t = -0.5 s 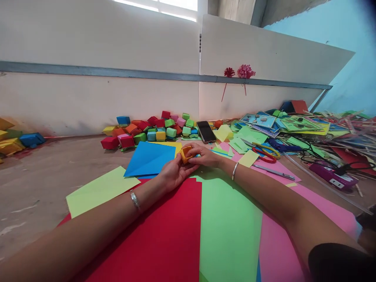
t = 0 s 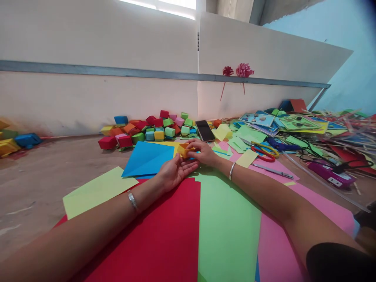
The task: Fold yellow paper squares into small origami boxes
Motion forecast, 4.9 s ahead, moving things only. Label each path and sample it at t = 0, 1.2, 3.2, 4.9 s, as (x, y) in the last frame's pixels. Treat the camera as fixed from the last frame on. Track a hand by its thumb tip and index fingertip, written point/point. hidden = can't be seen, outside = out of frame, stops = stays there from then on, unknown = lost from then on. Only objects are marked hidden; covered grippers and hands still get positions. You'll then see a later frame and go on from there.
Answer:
small orange-yellow origami box: (183, 150) (188, 145) stops
pale yellow paper square: (100, 191) (100, 191) (100, 191) (81, 181)
blue paper square: (149, 159) (149, 159) (153, 160) (164, 142)
left hand: (180, 153)/(191, 152) (205, 194)/(211, 196) (117, 170)/(119, 158) (83, 102)/(93, 122)
right hand: (186, 153)/(186, 152) (197, 150)/(195, 140) (179, 169)/(173, 170) (180, 163)/(167, 153)

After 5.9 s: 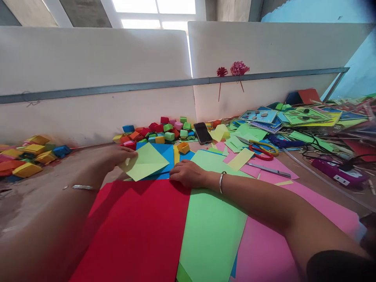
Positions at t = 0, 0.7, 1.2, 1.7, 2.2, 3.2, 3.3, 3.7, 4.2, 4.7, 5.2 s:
pale yellow paper square: (144, 161) (176, 162) (188, 156) (193, 158) (196, 162) (202, 177) (202, 177) (202, 178) (204, 180) (207, 181) (209, 180)
left hand: (136, 143)/(138, 145) (177, 149)/(176, 145) (189, 154)/(190, 150) unknown
right hand: (174, 177)/(172, 180) (190, 157)/(186, 162) (194, 161)/(194, 162) (203, 153)/(204, 154) (201, 151)/(200, 154) (205, 166)/(204, 169) (206, 165)/(204, 168) (202, 164)/(203, 168) (202, 170)/(202, 171) stops

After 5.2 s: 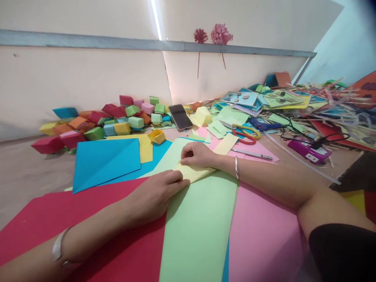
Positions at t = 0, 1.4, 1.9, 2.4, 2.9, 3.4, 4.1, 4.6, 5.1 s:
pale yellow paper square: (191, 172) (195, 169) (188, 171) (177, 177) (182, 158) (177, 143) (172, 149) (174, 151) (183, 149)
left hand: (180, 187)/(190, 185) (189, 176)/(207, 174) (186, 184)/(199, 178) (126, 213)/(147, 198) (167, 142)/(170, 148) (163, 146)/(158, 141) (160, 142)/(157, 143) (165, 146)/(166, 146) (181, 166)/(179, 151)
right hand: (183, 162)/(183, 162) (181, 162)/(182, 162) (181, 159)/(180, 160) (182, 159)/(182, 162) (187, 143)/(188, 145) (185, 143)/(191, 139) (188, 136)/(194, 140) (188, 147)/(188, 140) (196, 141)/(195, 137)

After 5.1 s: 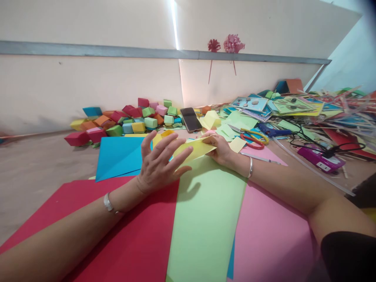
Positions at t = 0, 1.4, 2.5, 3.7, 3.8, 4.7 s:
pale yellow paper square: (193, 150) (188, 154) (189, 161) (194, 162) (194, 161) (189, 162)
left hand: (191, 165)/(191, 150) (180, 147)/(178, 153) (179, 155)/(180, 156) (188, 161)/(189, 164) (187, 163)/(191, 168) (174, 170)/(176, 178)
right hand: (205, 142)/(204, 139) (198, 147)/(196, 139) (201, 150)/(199, 154) (199, 153)/(197, 158) stops

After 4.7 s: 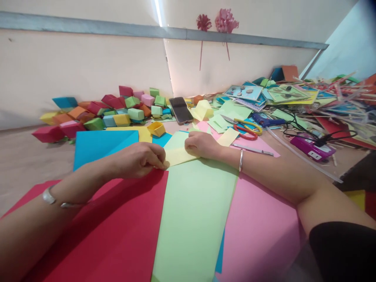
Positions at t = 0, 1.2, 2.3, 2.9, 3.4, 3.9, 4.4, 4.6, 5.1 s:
pale yellow paper square: (179, 156) (184, 155) (189, 154) (188, 154) (177, 156) (175, 144) (180, 154) (176, 161) (160, 159)
left hand: (162, 165)/(165, 174) (171, 160)/(182, 164) (173, 164)/(195, 160) (165, 169)/(188, 163) (149, 153)/(158, 159) (163, 141)/(154, 125) (167, 146)/(162, 145) (172, 154)/(173, 138) (166, 146)/(160, 136)
right hand: (190, 146)/(189, 151) (191, 145)/(188, 150) (192, 144)/(186, 147) (190, 144)/(186, 149) (190, 144)/(186, 147) (192, 134)/(188, 136) (192, 128)/(189, 134) (189, 136)/(184, 141) (178, 148)/(163, 151)

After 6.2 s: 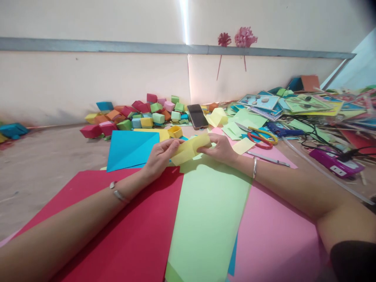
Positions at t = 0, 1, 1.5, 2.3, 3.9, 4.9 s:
pale yellow paper square: (190, 148) (191, 152) (194, 159) (197, 160) (199, 159) (199, 156)
left hand: (181, 140)/(183, 145) (178, 144)/(181, 147) (181, 151)/(184, 152) (186, 158)/(193, 162) (191, 165)/(193, 171) (180, 166)/(192, 172)
right hand: (197, 149)/(198, 146) (203, 140)/(202, 143) (208, 147)/(205, 150) (207, 150)/(206, 153) (206, 150)/(205, 153) (206, 175)/(208, 180)

